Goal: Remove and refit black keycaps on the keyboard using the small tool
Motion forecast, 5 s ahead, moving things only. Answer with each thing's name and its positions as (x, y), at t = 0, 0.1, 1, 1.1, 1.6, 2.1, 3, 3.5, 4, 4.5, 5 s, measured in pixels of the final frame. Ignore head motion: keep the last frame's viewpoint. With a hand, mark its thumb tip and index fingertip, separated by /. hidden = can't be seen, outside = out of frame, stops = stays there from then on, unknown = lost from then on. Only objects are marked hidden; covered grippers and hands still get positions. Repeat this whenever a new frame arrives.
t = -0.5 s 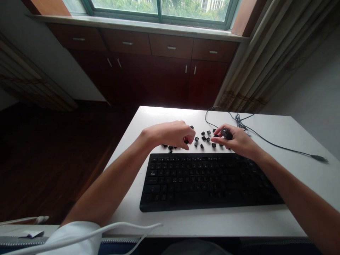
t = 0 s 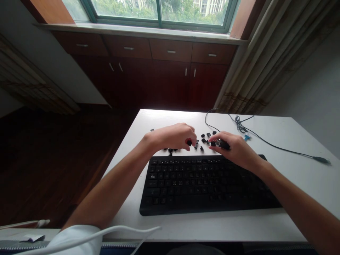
small black screwdriver tool: (223, 145) (223, 145) (223, 146) (223, 148) (225, 154) (311, 185) (285, 183) (308, 174) (325, 168) (293, 174) (286, 178)
black keycap: (213, 144) (213, 144) (211, 145) (212, 147) (212, 153) (280, 171) (261, 170) hidden hidden hidden (261, 171)
black keycap: (189, 143) (190, 143) (190, 146) (190, 148) stops
left hand: (190, 150)/(195, 148) (191, 150)/(196, 146) (189, 149)/(196, 148) (189, 150)/(195, 149) (190, 153)/(193, 150) (208, 163)/(209, 161) (228, 192)/(235, 190) (219, 192)/(223, 191) stops
right hand: (212, 148)/(210, 143) (212, 148)/(210, 142) (211, 150)/(209, 144) (211, 151)/(210, 146) (213, 158)/(211, 151) (283, 178)/(284, 173) (273, 179)/(264, 173) (287, 170)/(289, 174) (290, 152)/(300, 176) (272, 175)/(265, 164) (269, 177)/(260, 170)

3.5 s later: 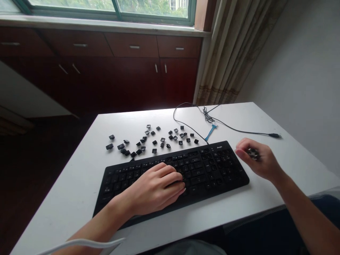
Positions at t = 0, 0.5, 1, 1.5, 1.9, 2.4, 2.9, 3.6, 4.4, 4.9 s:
small black screwdriver tool: (254, 154) (261, 146) (244, 156) (242, 160) (242, 159) (242, 159) (241, 159) (250, 151) (246, 159) (196, 153)
left hand: (180, 190)/(185, 188) (180, 191)/(184, 189) (180, 191)/(184, 188) (181, 191)/(184, 188) (181, 190)/(184, 188) (181, 190)/(184, 188) (181, 190)/(184, 188) (181, 190)/(183, 188) (174, 183)/(178, 177) (128, 153)/(134, 150)
right hand: (239, 154)/(241, 157) (236, 136)/(246, 158) (230, 160)/(224, 152) (230, 163)/(222, 158) (232, 162)/(223, 157) (231, 163)/(222, 157) (229, 164)/(220, 157) (244, 134)/(253, 155) (225, 153)/(237, 170) (185, 157)/(182, 150)

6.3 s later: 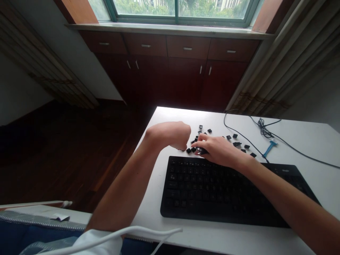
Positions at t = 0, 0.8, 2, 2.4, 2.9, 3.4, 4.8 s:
small black screwdriver tool: (201, 151) (215, 138) (219, 141) (223, 144) (278, 189) (288, 211) (235, 233)
black keycap: hidden (206, 136) (207, 140) (209, 144) (249, 170) (266, 189) hidden
left hand: (182, 148)/(179, 149) (188, 133)/(188, 133) (190, 138)/(192, 135) (189, 139)/(193, 135) (199, 135)/(198, 132) (199, 177)/(204, 170) (189, 207)/(194, 200)
right hand: (198, 154)/(192, 148) (206, 141)/(204, 137) (209, 143)/(205, 139) (212, 146)/(208, 143) (257, 183)/(251, 173) (272, 198)/(267, 188) (236, 226)/(224, 190)

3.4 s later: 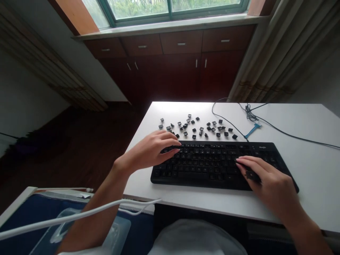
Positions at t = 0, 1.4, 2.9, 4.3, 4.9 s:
small black screwdriver tool: (253, 176) (206, 193) (242, 214) (259, 183) (260, 183)
black keycap: (237, 161) hidden hidden (212, 161) (212, 161)
left hand: (177, 151)/(182, 147) (172, 176)/(174, 170) (215, 166)/(216, 161) (222, 188)/(224, 178) (216, 188)/(217, 176)
right hand: (242, 168)/(238, 160) (209, 190)/(200, 163) (227, 195)/(228, 200) (264, 160)/(264, 182) (262, 166)/(261, 183)

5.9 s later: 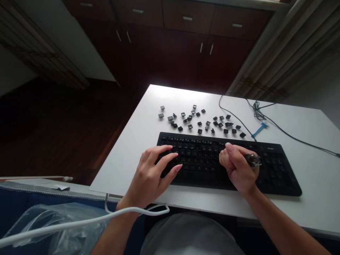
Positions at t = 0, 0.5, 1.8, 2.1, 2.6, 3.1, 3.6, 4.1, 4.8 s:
small black screwdriver tool: (253, 160) (247, 170) (247, 174) (245, 175) (247, 176) (250, 176) (286, 160) (257, 155) (250, 159)
left hand: (175, 166)/(178, 155) (175, 166)/(179, 156) (216, 174)/(219, 163) (222, 164)/(222, 159) (222, 166)/(222, 162) (223, 166)/(222, 162) (223, 166)/(221, 162) (220, 165)/(223, 163) (215, 150)/(221, 149)
right hand: (248, 144)/(255, 173) (229, 169)/(226, 156) (233, 170)/(224, 165) (233, 169)/(224, 166) (233, 170)/(226, 168) (235, 172)/(231, 169) (267, 146)/(274, 169) (235, 141)/(242, 165) (227, 145)/(231, 168)

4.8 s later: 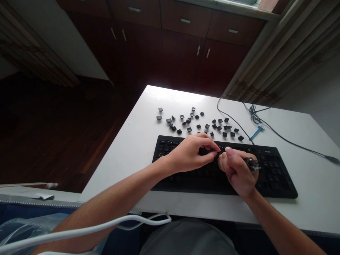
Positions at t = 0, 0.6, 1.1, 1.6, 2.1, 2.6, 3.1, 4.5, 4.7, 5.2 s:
small black screwdriver tool: (252, 164) (248, 162) (289, 158) (243, 150) (244, 154) (241, 155) (240, 155) (248, 141) (246, 143) (245, 144)
left hand: (216, 154)/(221, 153) (216, 151)/(221, 149) (204, 125)/(206, 119) (169, 115)/(171, 113) (195, 135)/(198, 129) (200, 137)/(203, 132) (198, 134)/(200, 131) (184, 124)/(185, 119) (183, 124)/(185, 118) (167, 113)/(169, 108)
right hand: (228, 149)/(233, 173) (225, 149)/(231, 172) (255, 141)/(263, 163) (228, 144)/(235, 151) (230, 148)/(238, 155) (228, 148)/(237, 156) (228, 149)/(236, 155) (244, 136)/(241, 129) (243, 137)/(239, 130) (242, 137)/(238, 131)

